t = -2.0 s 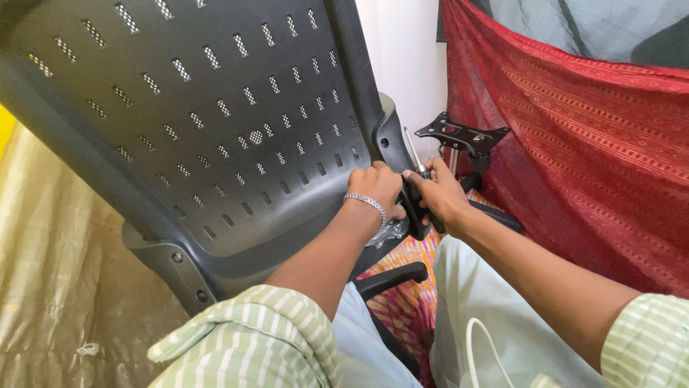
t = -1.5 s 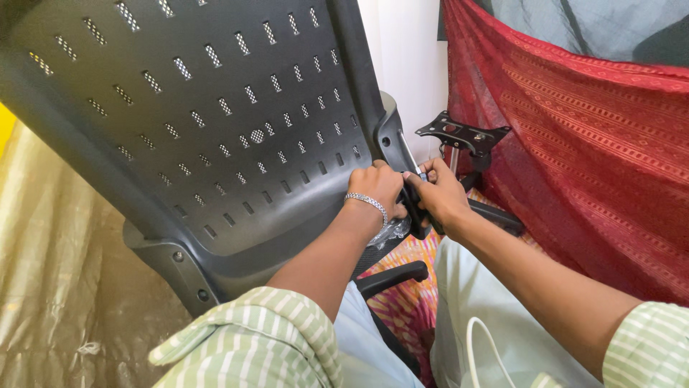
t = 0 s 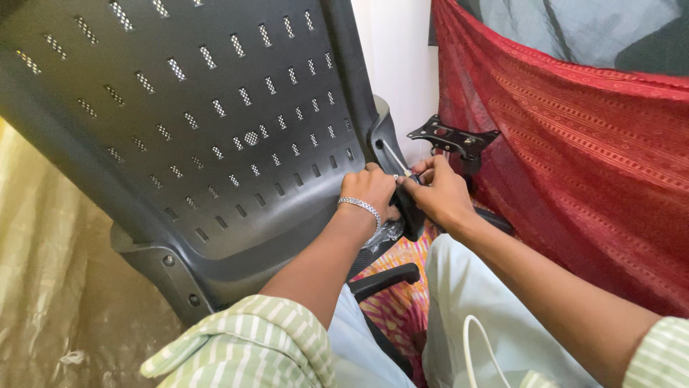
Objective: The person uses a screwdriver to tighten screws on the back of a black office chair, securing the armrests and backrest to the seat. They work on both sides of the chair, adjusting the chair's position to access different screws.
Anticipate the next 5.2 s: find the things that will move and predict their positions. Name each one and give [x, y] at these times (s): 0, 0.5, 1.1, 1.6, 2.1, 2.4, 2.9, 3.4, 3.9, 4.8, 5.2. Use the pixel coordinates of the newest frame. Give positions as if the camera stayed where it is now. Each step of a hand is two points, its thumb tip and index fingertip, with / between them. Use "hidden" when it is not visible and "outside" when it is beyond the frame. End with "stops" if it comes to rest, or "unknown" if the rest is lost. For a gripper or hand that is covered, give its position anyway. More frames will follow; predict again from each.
black-handled screwdriver: [411, 177] [439, 191] [434, 191] [430, 190] [428, 178] [426, 172] [425, 174] [446, 185] [404, 153] [426, 156] [426, 156]
small silver screw: hidden hidden hidden hidden hidden hidden hidden hidden [377, 174] [390, 166] [386, 168]
left hand: [393, 217]/[383, 190] [393, 216]/[380, 189] [392, 214]/[376, 189] [394, 214]/[377, 189] [393, 215]/[378, 188] [393, 214]/[378, 188] [394, 213]/[378, 186] [396, 179]/[372, 176] [331, 149]/[384, 150] [388, 173]/[388, 169] [383, 169]/[381, 167]
right hand: [402, 181]/[420, 174] [449, 208]/[445, 186] [442, 205]/[437, 184] [437, 205]/[432, 183] [423, 188]/[434, 167] [426, 177]/[433, 163] [432, 180]/[432, 160] [450, 200]/[452, 207] [385, 182]/[385, 167] [394, 163]/[391, 171] [394, 169]/[398, 176]

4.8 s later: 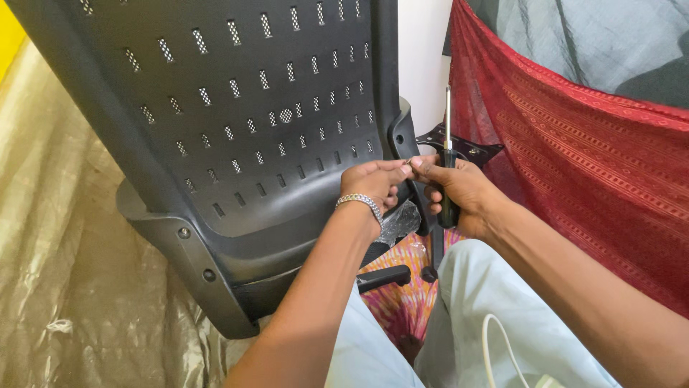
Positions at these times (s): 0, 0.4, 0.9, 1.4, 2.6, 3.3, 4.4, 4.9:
black-handled screwdriver: [449, 157] [448, 158] [455, 148] [440, 147] [429, 143] [449, 164] [446, 182] [446, 182]
black office chair with perforated backrest: [285, 115] [285, 115] [281, 126] [278, 142] [282, 143] [273, 140] stops
small silver screw: [409, 164] [405, 166] [417, 154] [406, 154] [404, 154] stops
left hand: [407, 171]/[406, 167] [403, 166]/[401, 164] [399, 139]/[402, 115] [381, 140]/[397, 106] [399, 151]/[396, 108] [389, 151]/[390, 104] [389, 148]/[393, 108] [388, 146]/[393, 109]
right hand: [416, 161]/[412, 169] [415, 167]/[417, 174] [423, 157]/[423, 159] [411, 156]/[413, 156] [405, 154]/[415, 156] [450, 180]/[463, 158] [447, 196]/[456, 173] [448, 197]/[455, 173]

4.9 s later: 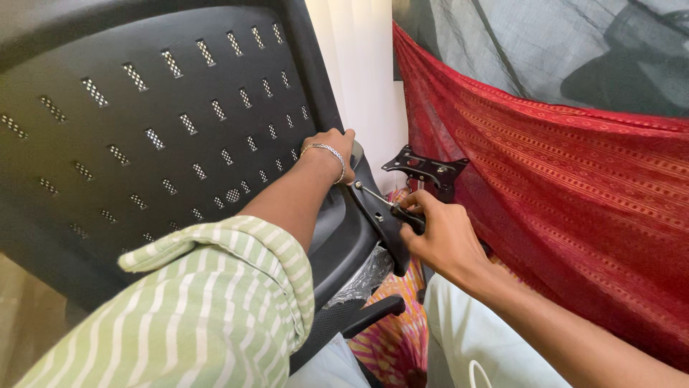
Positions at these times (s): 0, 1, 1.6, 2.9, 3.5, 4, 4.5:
black-handled screwdriver: [401, 212] [399, 207] [396, 208] [398, 196] [393, 201] [397, 192] [393, 193]
left hand: [345, 181]/[344, 144] [358, 184]/[344, 145] [353, 180]/[343, 147] [349, 165]/[339, 137] stops
right hand: [405, 228]/[408, 202] [404, 216]/[404, 197] [403, 235]/[396, 196] [410, 208]/[410, 185] [398, 213]/[394, 191] [409, 207]/[418, 186] [391, 189]/[409, 191]

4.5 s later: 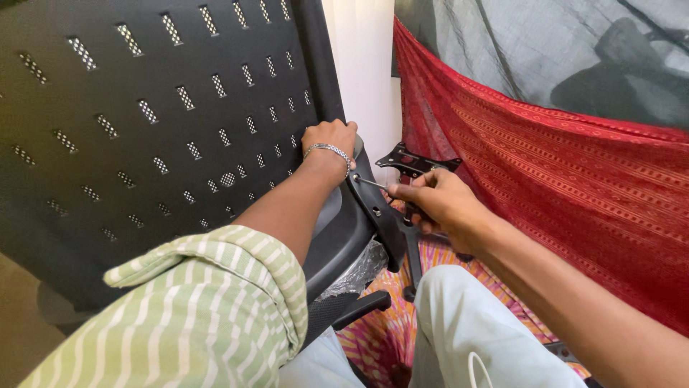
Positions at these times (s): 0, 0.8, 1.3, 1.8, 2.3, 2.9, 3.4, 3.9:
left hand: [351, 164]/[345, 135] [350, 162]/[345, 134] [351, 163]/[347, 135] [352, 164]/[347, 137] [355, 166]/[348, 136] [351, 165]/[350, 147] [349, 183]/[351, 154] [346, 172]/[353, 150]
right hand: [393, 187]/[411, 191] [413, 189]/[425, 177] [421, 194]/[428, 168] [433, 207]/[435, 180] [403, 218]/[428, 182] [402, 217]/[426, 202] [404, 212]/[398, 195] [408, 205]/[410, 204]

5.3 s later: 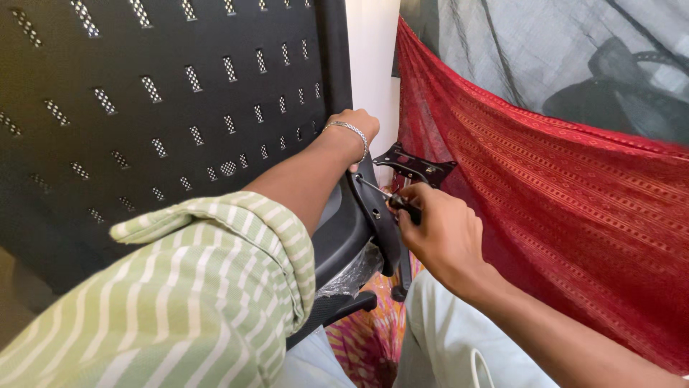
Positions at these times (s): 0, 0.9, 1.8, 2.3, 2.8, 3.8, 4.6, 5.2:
right hand: [403, 214]/[407, 197] [400, 207]/[402, 194] [398, 206]/[408, 208] [398, 209]/[406, 199] [393, 207]/[396, 206] [394, 199]/[392, 204] [396, 200]/[392, 209] [396, 201]/[397, 210]

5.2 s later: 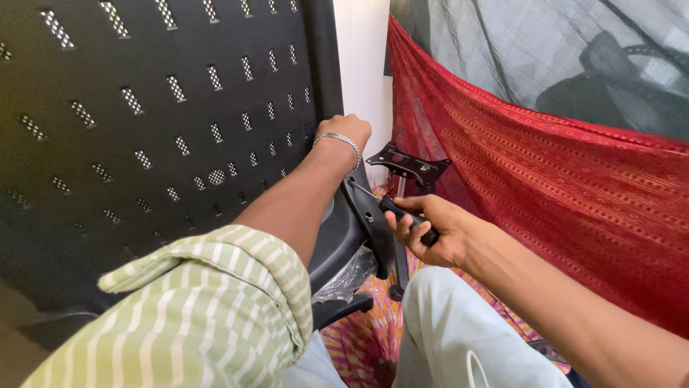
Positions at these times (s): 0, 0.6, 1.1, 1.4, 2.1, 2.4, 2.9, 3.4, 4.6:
black-handled screwdriver: [390, 206] [389, 205] [388, 201] [385, 193] [397, 194] [397, 197] [399, 191] [399, 195] [386, 191]
left hand: [348, 148]/[355, 140] [341, 165]/[350, 144] [340, 168]/[348, 147] [341, 167]/[350, 148] [341, 162]/[351, 142] [341, 174]/[346, 151] [352, 187]/[364, 137] [337, 191]/[360, 139] [339, 189]/[364, 146]
right hand: [392, 202]/[393, 211] [389, 212]/[400, 213] [394, 217]/[401, 200] [395, 207]/[382, 188] [404, 206]/[392, 185] [402, 187]/[390, 191] [410, 205]/[395, 171] [409, 212]/[387, 190] [409, 224]/[381, 205]

